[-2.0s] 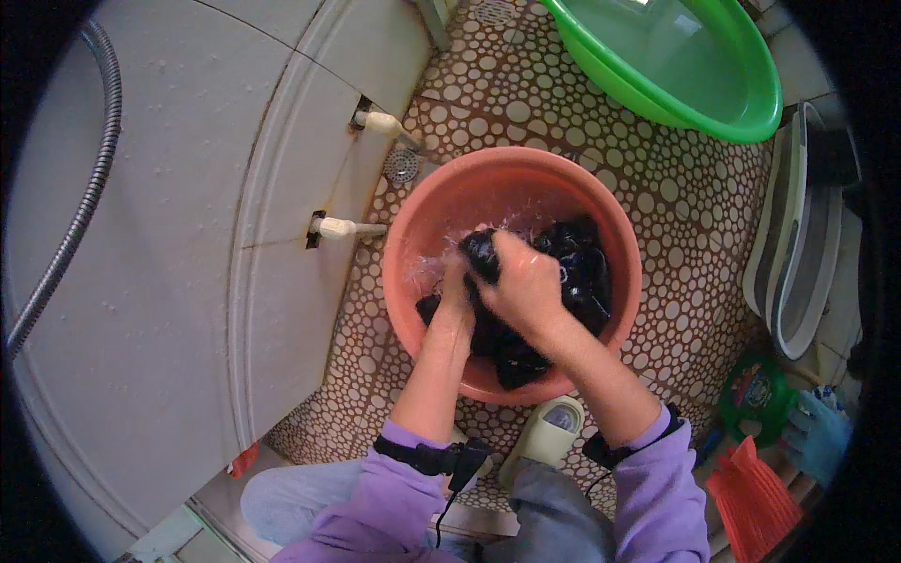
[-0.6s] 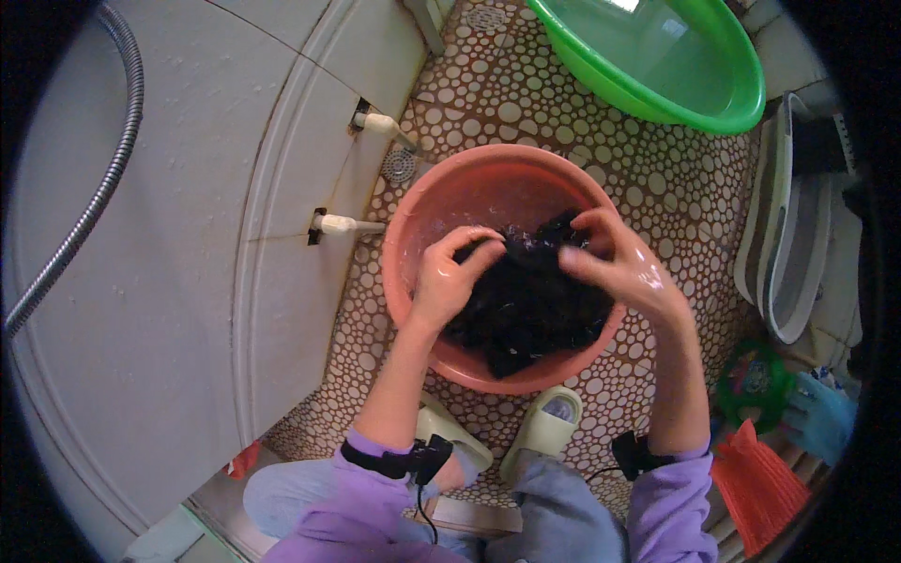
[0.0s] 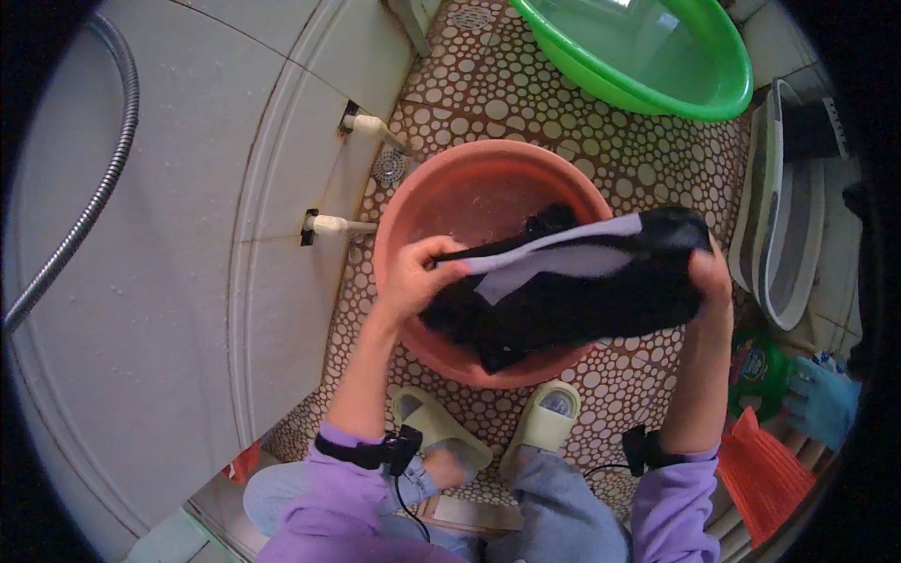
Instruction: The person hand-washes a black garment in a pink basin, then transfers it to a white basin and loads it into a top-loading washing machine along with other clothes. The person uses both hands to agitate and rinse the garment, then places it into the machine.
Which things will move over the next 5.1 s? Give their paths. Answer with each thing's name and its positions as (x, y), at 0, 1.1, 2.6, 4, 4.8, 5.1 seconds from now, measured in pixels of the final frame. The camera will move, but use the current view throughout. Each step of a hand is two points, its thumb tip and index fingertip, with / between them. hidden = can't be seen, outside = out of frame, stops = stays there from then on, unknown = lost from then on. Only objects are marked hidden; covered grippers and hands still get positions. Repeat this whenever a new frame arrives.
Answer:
wet black garment: (563, 289) (522, 278) (502, 299) (501, 286) (500, 284) (539, 284)
left hand: (471, 261)/(467, 258) (435, 219)/(463, 205) (443, 226)/(459, 224) (463, 233)/(442, 209) (460, 220)/(481, 202) (500, 235)/(493, 213)
right hand: (684, 257)/(637, 212) (439, 298)/(446, 245) (452, 223)/(473, 208) (516, 224)/(537, 195) (460, 262)/(472, 233) (615, 208)/(625, 209)

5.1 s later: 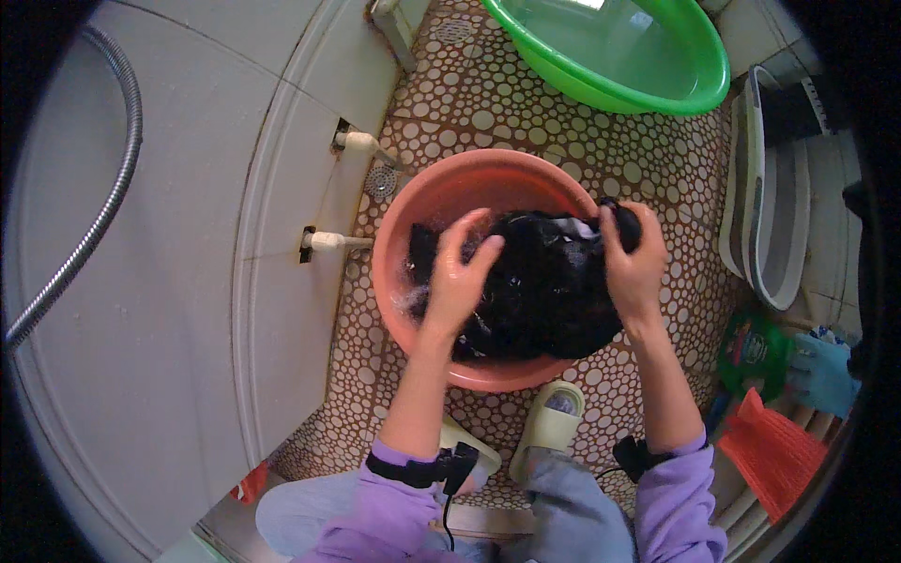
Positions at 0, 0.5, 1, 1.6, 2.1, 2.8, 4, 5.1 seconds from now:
wet black garment: (535, 286) (495, 294) (499, 305) (513, 275) (499, 265) (498, 333) (487, 285) (499, 294)
left hand: (494, 241)/(486, 220) (455, 275)/(420, 272) (467, 258)/(443, 248) (493, 280)/(475, 258) (426, 284)/(435, 281) (447, 437)/(444, 433) (435, 236)/(443, 232) (457, 289)/(410, 252)
right hand: (603, 206)/(613, 206) (533, 250)/(525, 229) (474, 280)/(475, 263) (512, 257)/(533, 236) (519, 213)/(517, 210) (494, 278)/(520, 242) (510, 226)/(509, 210) (512, 263)/(498, 202)

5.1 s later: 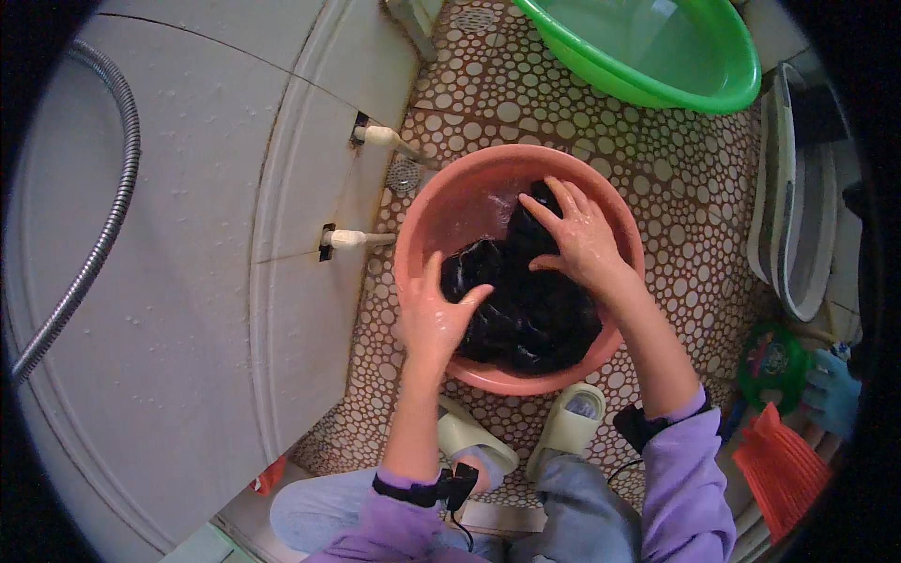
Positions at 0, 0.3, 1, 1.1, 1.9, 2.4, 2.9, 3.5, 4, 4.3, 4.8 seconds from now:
left hand: (481, 289)/(433, 250) (485, 274)/(455, 235) (445, 249)/(441, 218) (448, 246)/(446, 229) (427, 241)/(450, 234) (452, 244)/(441, 220) (484, 262)/(462, 241) (455, 246)/(451, 216) (486, 289)/(446, 257) (446, 263)/(441, 238) (441, 239)/(442, 219)
right hand: (538, 263)/(525, 200) (526, 227)/(518, 197) (437, 278)/(439, 263) (485, 220)/(496, 200) (485, 291)/(496, 251) (481, 235)/(494, 200) (523, 249)/(521, 206) (441, 268)/(446, 239) (513, 262)/(504, 220) (490, 265)/(495, 235) (432, 249)/(440, 225)

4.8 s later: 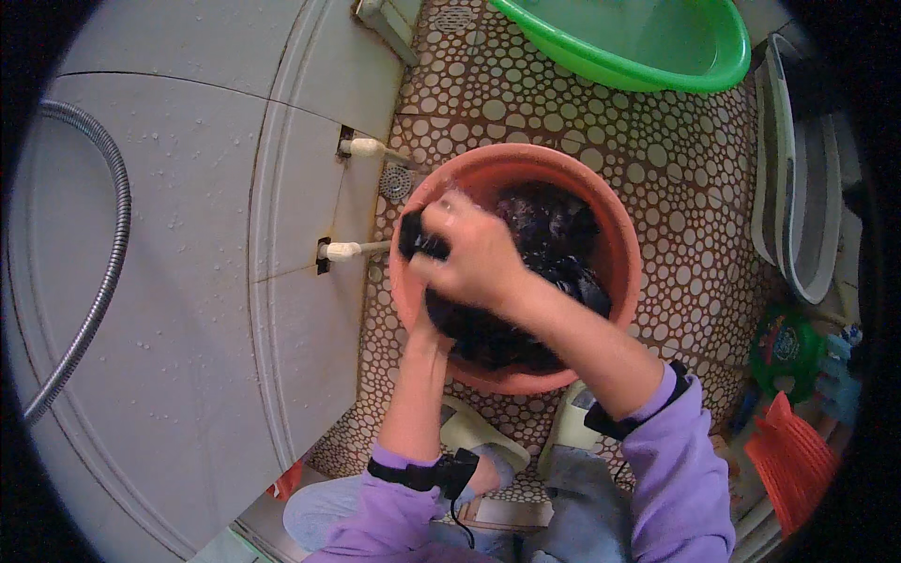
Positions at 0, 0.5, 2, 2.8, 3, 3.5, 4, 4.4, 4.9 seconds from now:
left hand: (432, 245)/(434, 224) (484, 282)/(449, 239) (447, 239)/(440, 228) (478, 243)/(440, 199) (492, 295)/(446, 250) (434, 247)/(418, 230) (490, 220)/(516, 213) (481, 300)/(461, 299) (449, 262)/(443, 265)
right hand: (420, 258)/(427, 233) (502, 237)/(481, 210) (474, 259)/(475, 226) (540, 218)/(543, 188) (498, 256)/(506, 188) (499, 253)/(501, 225) (494, 264)/(506, 236) (514, 275)/(519, 221) (503, 229)/(508, 217)

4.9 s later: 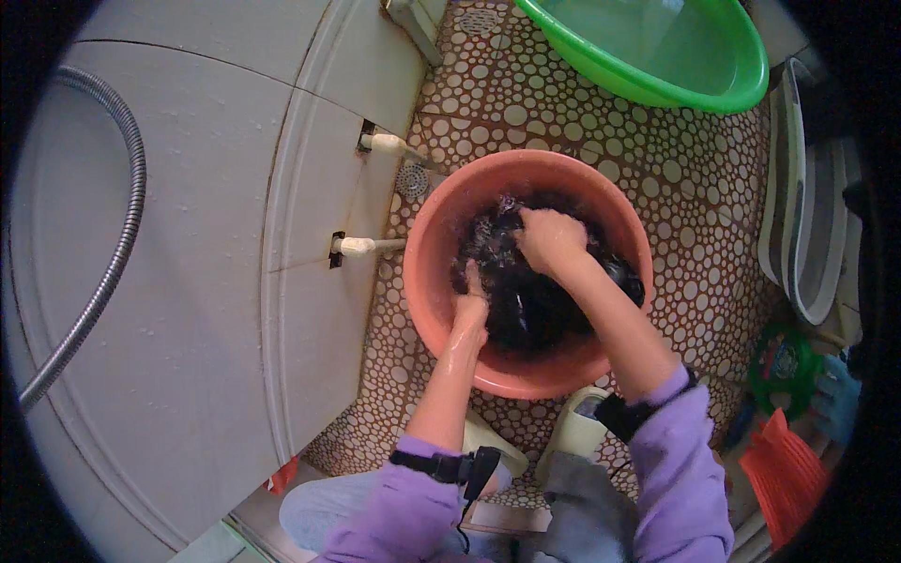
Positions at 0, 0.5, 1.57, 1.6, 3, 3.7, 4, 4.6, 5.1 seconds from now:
wet black garment: (528, 279) (513, 305) (528, 288) (527, 288) (515, 292) (535, 283) (528, 290) (529, 314) hidden
left hand: (461, 263)/(454, 266) (410, 288)/(453, 247) (495, 276)/(475, 267) (494, 273)/(478, 265) (446, 246)/(464, 235) (483, 280)/(459, 269) (491, 305)/(483, 261) (478, 298)/(470, 270) unknown
right hand: (519, 234)/(524, 222) (499, 429)/(480, 388) (549, 250)/(553, 210) (545, 253)/(551, 211) (527, 269)/(534, 247) (583, 237)/(590, 181) (544, 317)/(542, 261) (607, 277)/(594, 246) unknown

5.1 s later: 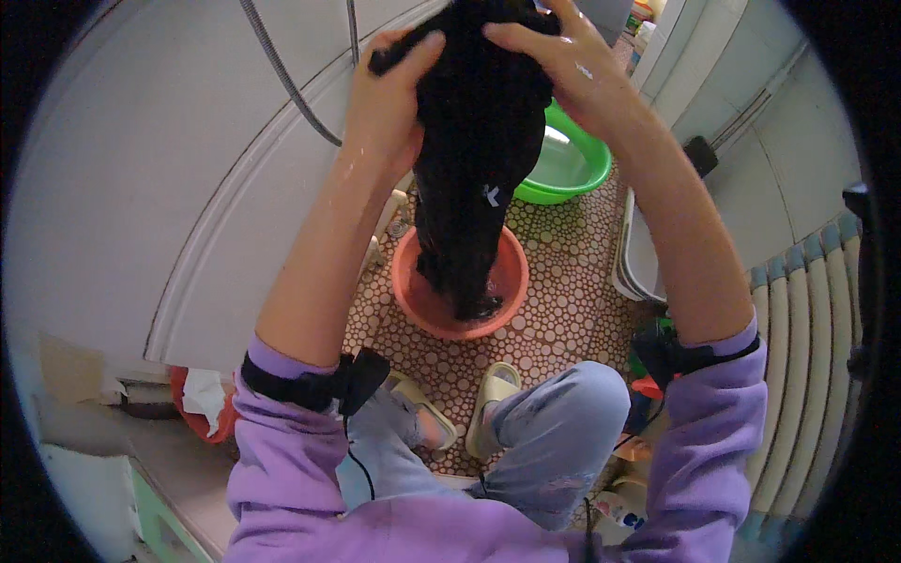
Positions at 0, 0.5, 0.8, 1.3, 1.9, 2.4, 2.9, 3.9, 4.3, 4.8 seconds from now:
wet black garment: (472, 141) (469, 265) (468, 288) (454, 288) (471, 206) (603, 213) (491, 165) (489, 194) (498, 218) (493, 166)
left hand: (440, 39)/(433, 33) (465, 248)/(459, 233) (466, 297)/(464, 276) (464, 296)/(459, 289) (432, 270)/(477, 273) (419, 220)/(446, 211) (490, 164)/(503, 168) (433, 261)/(481, 229) (449, 222)/(490, 186) (440, 136)/(489, 154)
right hand: (496, 33)/outside (479, 245)/(487, 208) (476, 285)/(479, 252) (474, 272)/(472, 245) (533, 183)/(503, 99) (741, 215)/(720, 178) (568, 230)/(546, 157) (530, 169)/(491, 133) (599, 219)/(573, 264) (587, 266)/(579, 165)

